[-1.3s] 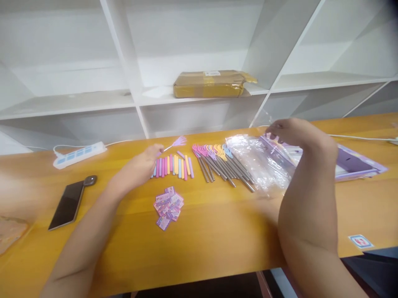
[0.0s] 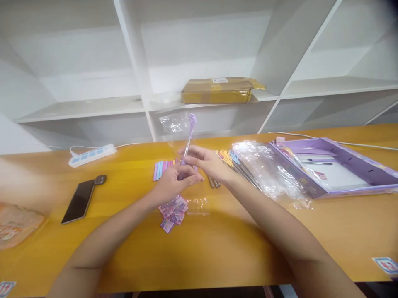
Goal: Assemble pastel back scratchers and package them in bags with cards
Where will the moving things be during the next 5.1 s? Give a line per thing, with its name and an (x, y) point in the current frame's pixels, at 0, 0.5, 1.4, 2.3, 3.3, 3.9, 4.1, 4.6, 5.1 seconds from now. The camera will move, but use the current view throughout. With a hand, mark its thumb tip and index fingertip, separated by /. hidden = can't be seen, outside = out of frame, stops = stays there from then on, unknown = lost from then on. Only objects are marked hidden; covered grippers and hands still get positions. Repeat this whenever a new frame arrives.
purple telescopic back scratcher: (187, 147) (235, 117) (199, 155) (201, 153) (192, 156) (184, 158) (175, 152) (164, 151) (160, 151)
clear plastic bag: (183, 153) (155, 141) (104, 133) (98, 137) (113, 146) (130, 132) (120, 128) (128, 136) (155, 145)
left hand: (203, 177)/(199, 184) (176, 152)/(175, 158) (145, 135)/(147, 143) (147, 139)/(144, 139) (173, 152)/(171, 152) (178, 154)/(178, 157) (165, 146)/(163, 147) (172, 151)/(173, 152) (187, 162)/(189, 167)
right hand: (183, 158)/(182, 160) (231, 125)/(225, 131) (208, 158)/(204, 159) (209, 157)/(208, 157) (200, 162)/(200, 146) (187, 169)/(192, 151) (201, 166)/(212, 171) (202, 167)/(210, 175) (188, 176)/(200, 163)

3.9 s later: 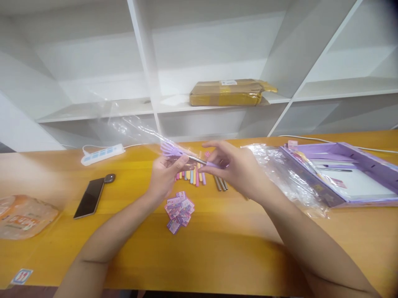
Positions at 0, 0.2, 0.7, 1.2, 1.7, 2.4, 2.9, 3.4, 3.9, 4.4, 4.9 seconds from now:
purple telescopic back scratcher: (194, 159) (184, 152) (174, 151) (170, 151) (165, 145) (174, 149) (177, 149) (181, 180) (183, 200) (185, 198) (196, 208)
clear plastic bag: (142, 132) (134, 128) (140, 136) (165, 145) (166, 145) (175, 148) (171, 140) (177, 172) (178, 190) (182, 188) (195, 198)
left hand: (188, 155)/(188, 158) (175, 146)/(173, 147) (182, 151)/(183, 153) (197, 163)/(198, 168) (186, 152)/(184, 155) (188, 154)/(190, 161) (204, 170)/(201, 169) (203, 207)/(198, 208) (200, 233)/(192, 241) (197, 229)/(194, 240) (197, 245)/(190, 254)
right hand: (197, 170)/(201, 152) (211, 168)/(221, 173) (212, 168)/(219, 177) (197, 176)/(209, 164) (214, 171)/(223, 171) (211, 170)/(203, 169) (199, 173)/(205, 170) (197, 199)/(201, 197) (197, 223)/(197, 234) (196, 222)/(196, 234) (196, 230)/(197, 236)

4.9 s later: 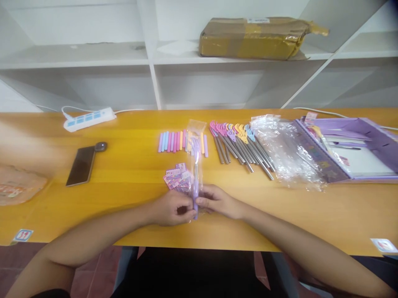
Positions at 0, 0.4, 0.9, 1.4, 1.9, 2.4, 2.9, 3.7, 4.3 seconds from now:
purple telescopic back scratcher: (196, 180) (186, 214) (183, 229) (181, 229) (183, 229) (184, 228) (186, 226) stops
clear plastic bag: (196, 170) (184, 210) (185, 222) (183, 225) (184, 223) (184, 223) (187, 221) stops
small pink and purple card: hidden hidden hidden (189, 175) (198, 164) (196, 157) (194, 159) (187, 163) (186, 169)
left hand: (196, 213)/(188, 220) (172, 163)/(161, 159) (176, 171)/(176, 170) (171, 164)/(169, 164) (177, 167)/(173, 168) (178, 169)/(178, 169) (178, 169)/(184, 166) (173, 170)/(182, 161) (174, 173)/(184, 161)
right hand: (196, 201)/(195, 205) (192, 240)/(200, 239) (190, 179)/(186, 171) (189, 178)/(192, 173) (201, 165)/(202, 168) (197, 159)/(197, 158) (199, 162)/(200, 159) (191, 165)/(191, 160) (191, 168)/(187, 165)

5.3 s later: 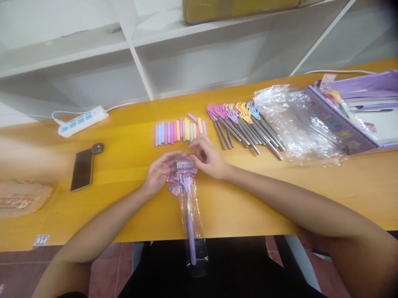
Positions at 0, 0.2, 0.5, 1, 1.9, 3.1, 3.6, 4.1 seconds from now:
purple telescopic back scratcher: (190, 217) (190, 217) (191, 221) (190, 222) (190, 222) (190, 222) outside hidden
clear plastic bag: (192, 215) (192, 215) (191, 217) (191, 218) (190, 219) (190, 216) outside hidden
small pink and purple card: (184, 166) (185, 167) (185, 167) (185, 168) (185, 169) (183, 164) outside hidden
left hand: (172, 168)/(181, 152) (176, 165)/(181, 150) (184, 170)/(187, 160) (184, 171)/(187, 162) (188, 174)/(185, 167) (179, 168)/(178, 162) (175, 169)/(181, 169) (176, 169)/(181, 170)
right hand: (191, 156)/(190, 150) (191, 159)/(193, 159) (192, 164)/(193, 163) (191, 173)/(191, 171) (187, 175)/(184, 163) (185, 239)/(191, 231) outside (356, 96)/(367, 91)

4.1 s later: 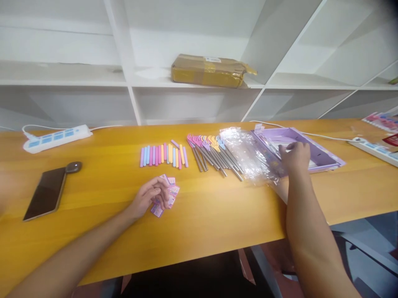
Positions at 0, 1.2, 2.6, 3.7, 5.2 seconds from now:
purple handle sleeve: (142, 157) (142, 157) (139, 160) (139, 167) (158, 180)
metal rod with purple claw: (215, 158) (215, 158) (215, 158) (216, 154) (227, 157)
left hand: (163, 189)/(167, 190) (159, 188)/(163, 192) (138, 165)/(137, 164) (134, 176)/(132, 180) (152, 187)/(152, 191)
right hand: (278, 141)/(283, 139) (242, 155)/(240, 158) (216, 161)/(224, 162) (218, 159)/(214, 151) (221, 149)/(225, 157)

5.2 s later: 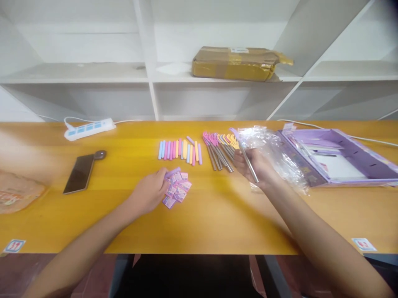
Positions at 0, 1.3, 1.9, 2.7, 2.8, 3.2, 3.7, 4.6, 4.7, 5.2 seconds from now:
purple handle sleeve: (170, 173) (173, 179) (173, 178) (178, 182) (181, 179) (176, 172) (170, 167) (173, 174) (174, 175) (176, 179)
metal rod with purple claw: (245, 156) (214, 173) (217, 173) (215, 176) (218, 172) (219, 163) (214, 164) (210, 174) (209, 176) (208, 179)
left hand: (165, 178)/(164, 182) (169, 182)/(174, 180) (171, 182)/(175, 178) (175, 189)/(180, 183) (174, 186)/(177, 179) (167, 176)/(169, 174) (161, 170)/(163, 168) (166, 178)/(168, 174) (167, 179)/(169, 175) (170, 182)/(172, 179)
right hand: (238, 147)/(243, 156) (221, 163)/(213, 172) (220, 165)/(214, 173) (215, 171)/(211, 178) (220, 166)/(214, 173) (230, 158)/(228, 155) (226, 164)/(228, 164) (219, 171)/(225, 180) (217, 173)/(222, 182) (213, 178)/(218, 186)

